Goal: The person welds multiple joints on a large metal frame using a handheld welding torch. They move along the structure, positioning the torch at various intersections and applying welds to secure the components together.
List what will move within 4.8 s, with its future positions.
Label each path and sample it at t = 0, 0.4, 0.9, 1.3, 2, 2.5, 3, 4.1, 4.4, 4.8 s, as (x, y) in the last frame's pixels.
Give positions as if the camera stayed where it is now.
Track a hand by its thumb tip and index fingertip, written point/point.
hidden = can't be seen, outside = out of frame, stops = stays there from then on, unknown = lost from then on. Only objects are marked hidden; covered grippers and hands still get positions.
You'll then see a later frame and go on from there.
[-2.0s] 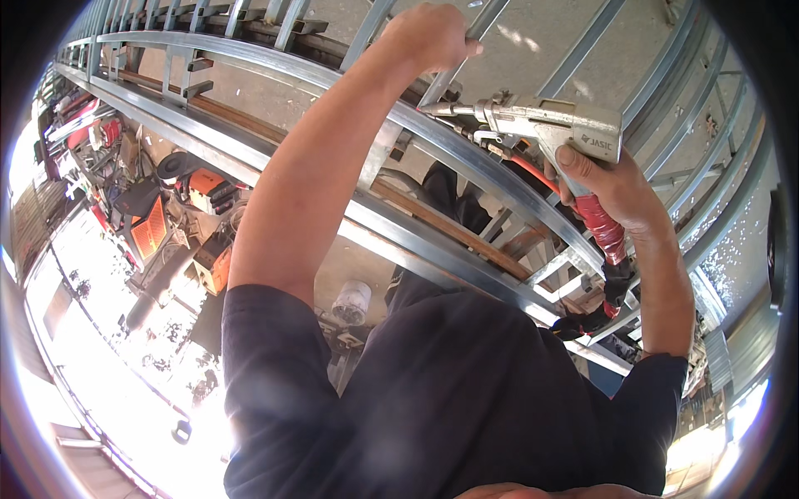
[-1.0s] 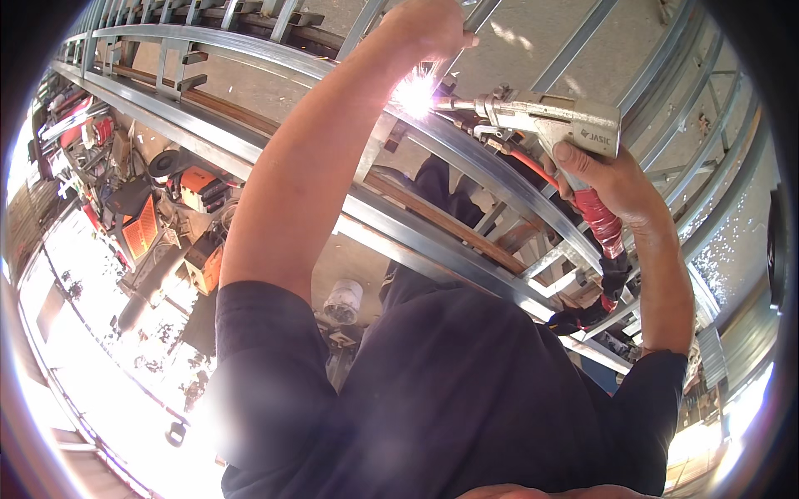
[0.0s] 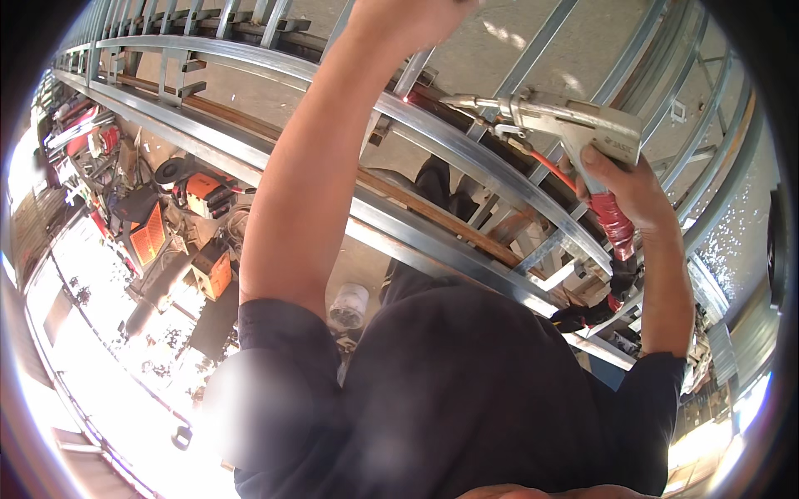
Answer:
silver handheld welding torch with red-taped grip: (579, 130) (596, 166) (588, 164) (588, 165) (590, 169) stops
left hand: outside (521, 74)/(497, 60) (515, 74)/(489, 66) (515, 75)/(489, 67) (516, 74)/(490, 68) (515, 74)/(492, 69) (521, 55)/(502, 49) (433, 226)/(421, 201) stops
right hand: (578, 149)/(568, 148) (599, 185)/(586, 170) (591, 183)/(575, 171) (589, 187)/(573, 171) (589, 191)/(574, 165) (592, 195)/(578, 176) (596, 201)/(583, 178) (598, 197)/(583, 184) stops

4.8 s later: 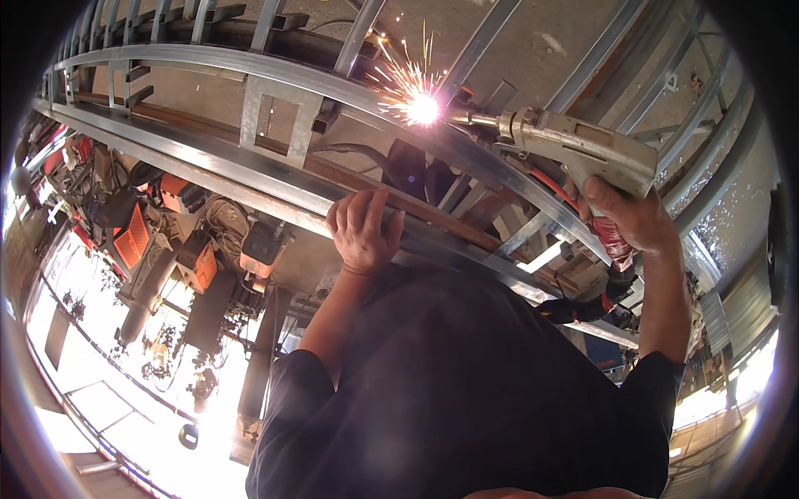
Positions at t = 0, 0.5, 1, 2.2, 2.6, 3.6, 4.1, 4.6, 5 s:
silver handheld welding torch with red-taped grip: (584, 152) (614, 172) (623, 211) (695, 327) (721, 365) (628, 190) (626, 188) (626, 195) (624, 195)
left hand: (400, 212)/(384, 187) (400, 211)/(385, 186) (543, 114)/(530, 91) (520, 96)/(498, 78) (525, 92)/(502, 87) (527, 99)/(502, 93) (525, 99)/(501, 95) (526, 99)/(499, 89) (524, 100)/(501, 95)
right hand: (584, 185)/(570, 165) (619, 209)/(602, 180) (621, 240)/(613, 214) (684, 339)/(678, 316) (732, 357)/(731, 332) (631, 211)/(614, 187) (630, 213)/(612, 190) (626, 216)/(611, 202) (626, 220)/(609, 206)

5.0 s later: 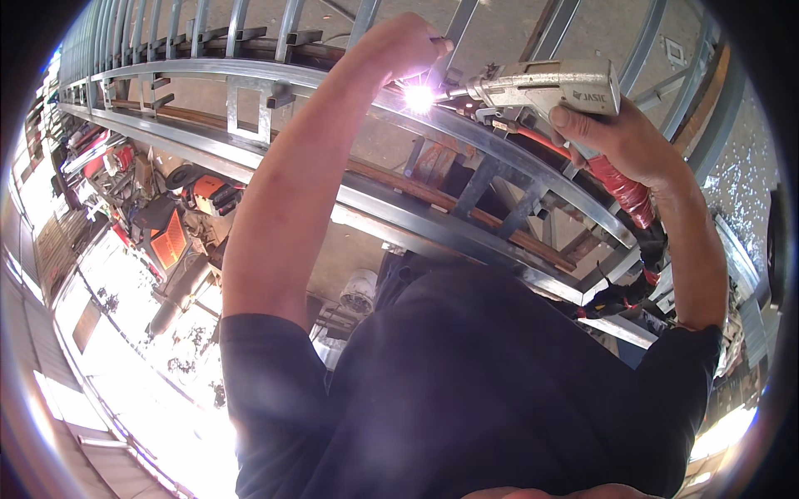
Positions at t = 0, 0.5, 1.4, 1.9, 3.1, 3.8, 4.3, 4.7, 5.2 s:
silver handheld welding torch with red-taped grip: (549, 94) (558, 99) (633, 159) (628, 168) (617, 164) (620, 165) (624, 171) (633, 178) (680, 228)
left hand: (448, 50)/(432, 54) (450, 50)/(432, 54) (537, 72)/(510, 60) (539, 86)/(506, 48) (542, 87)/(509, 50) (542, 88)/(508, 51) (540, 83)/(513, 60) (543, 55)/(514, 42) (429, 178)/(424, 170)
right hand: (549, 112)/(548, 121) (556, 118)/(554, 122) (637, 182)/(625, 167) (630, 193)/(621, 180) (619, 190)/(609, 180) (623, 193)/(611, 183) (625, 194)/(618, 190) (633, 201)/(627, 190) (677, 260)/(671, 234)

